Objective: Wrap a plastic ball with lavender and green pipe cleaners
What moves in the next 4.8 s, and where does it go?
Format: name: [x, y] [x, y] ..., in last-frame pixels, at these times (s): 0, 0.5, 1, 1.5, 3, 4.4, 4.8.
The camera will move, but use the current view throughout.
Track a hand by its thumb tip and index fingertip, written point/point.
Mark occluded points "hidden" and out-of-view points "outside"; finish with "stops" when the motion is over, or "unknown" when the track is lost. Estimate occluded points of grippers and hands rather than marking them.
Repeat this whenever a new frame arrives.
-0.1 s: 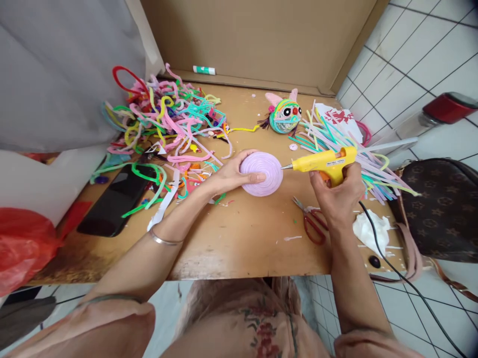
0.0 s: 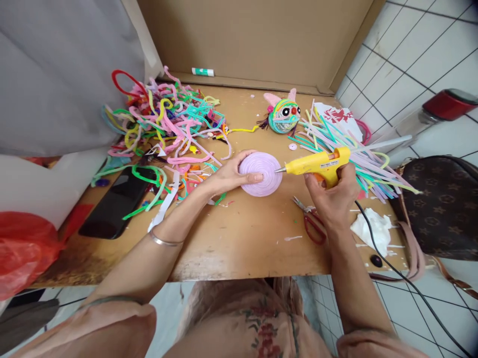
lavender pipe-cleaner-wrapped ball: [261, 174] [260, 173] [257, 166] [256, 164] [266, 171] stops
yellow hot glue gun: [320, 164] [318, 164] [313, 163] [307, 156] [314, 150] stops
left hand: [264, 178]/[260, 154] [260, 164]/[259, 155] [250, 155]/[251, 144] [249, 154]/[250, 145] [266, 186]/[267, 148] stops
right hand: [308, 174]/[325, 169] [310, 175]/[324, 173] [304, 173]/[319, 172] [298, 166]/[312, 162] [323, 164]/[328, 156] stops

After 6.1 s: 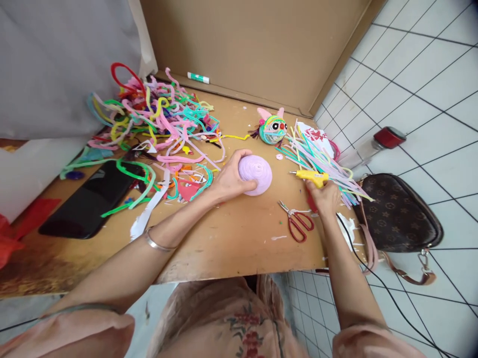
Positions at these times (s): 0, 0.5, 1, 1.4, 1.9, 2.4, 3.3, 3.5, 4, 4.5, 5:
left hand: [254, 183]/[250, 155] [254, 184]/[251, 162] [251, 175]/[252, 164] [252, 169]/[252, 164] [252, 174]/[251, 166] [253, 173]/[252, 166] [256, 176]/[253, 168] [256, 176]/[252, 168] stops
right hand: [307, 180]/[316, 186] [274, 174]/[273, 171] [262, 172]/[261, 173] [265, 174]/[261, 176] [265, 175]/[261, 179] [267, 175]/[262, 180] [267, 176]/[263, 181] [266, 178]/[264, 180] [259, 181]/[270, 169] stops

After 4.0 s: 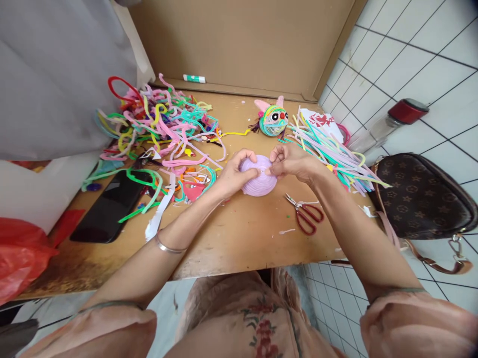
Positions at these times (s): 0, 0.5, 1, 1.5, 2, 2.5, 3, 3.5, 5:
left hand: [258, 172]/[254, 164] [258, 173]/[253, 164] [256, 175]/[252, 165] [255, 176]/[255, 159] [253, 175]/[255, 160] [253, 175]/[253, 161] [253, 170]/[252, 158] [254, 194]/[247, 164] [255, 190]/[256, 172]
right hand: [261, 175]/[272, 162] [263, 174]/[270, 162] [264, 176]/[269, 162] [262, 177]/[268, 163] [261, 179]/[264, 159] [260, 180]/[263, 159] [258, 175]/[265, 157] [258, 172]/[265, 156] [265, 170]/[277, 160]

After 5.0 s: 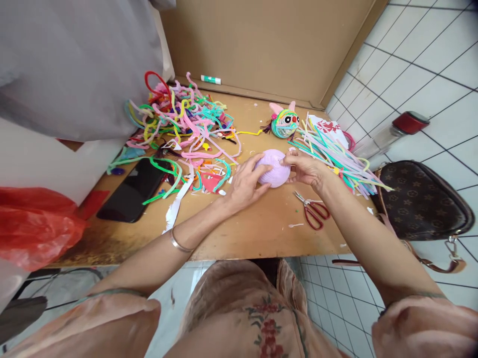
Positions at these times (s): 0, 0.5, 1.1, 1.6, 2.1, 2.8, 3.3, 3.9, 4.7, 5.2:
left hand: [269, 185]/[271, 168] [266, 185]/[274, 170] [274, 188]/[268, 153] [275, 189]/[266, 151] [274, 183]/[272, 164] [272, 184]/[274, 168] stops

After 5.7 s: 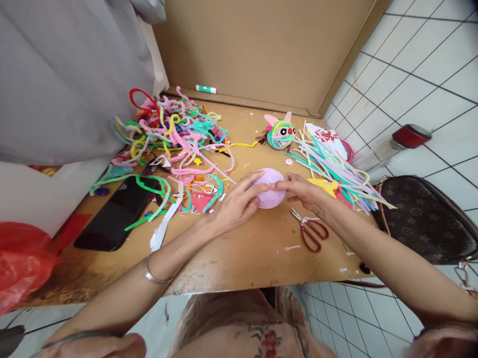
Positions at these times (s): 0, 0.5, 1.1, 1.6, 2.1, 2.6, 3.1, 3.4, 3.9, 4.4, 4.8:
crumpled white tissue: [353, 245] [353, 245] [353, 245] [353, 245] [353, 245] [353, 245] [353, 245] [353, 245] [357, 238] [402, 227] [282, 245]
left hand: [253, 198]/[270, 188] [262, 202]/[271, 186] [262, 203]/[271, 186] [261, 203]/[271, 186] [260, 202]/[270, 185] [259, 202]/[270, 185] [262, 203]/[268, 183] stops
right hand: [269, 186]/[281, 183] [270, 185]/[279, 183] [271, 186]/[278, 183] [272, 186]/[279, 183] [271, 185]/[281, 183] [271, 181]/[283, 181] [299, 166]/[306, 173] [294, 223]/[284, 220] [369, 232]/[369, 235] [422, 229]/[423, 236] [297, 241]/[294, 243]

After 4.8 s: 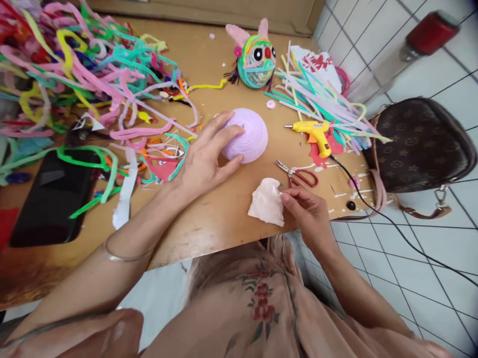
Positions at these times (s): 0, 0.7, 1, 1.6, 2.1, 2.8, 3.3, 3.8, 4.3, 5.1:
crumpled white tissue: [267, 202] [270, 188] [270, 188] [269, 199] [322, 177] [380, 161] stops
right hand: [284, 194]/[282, 198] [315, 191]/[311, 189] [283, 209]/[291, 175] [273, 216]/[272, 199] [328, 195]/[328, 191] [344, 165]/[340, 177] [277, 80]/[276, 105] [284, 93]/[278, 116] [266, 110]/[270, 110] [251, 131]/[259, 117]

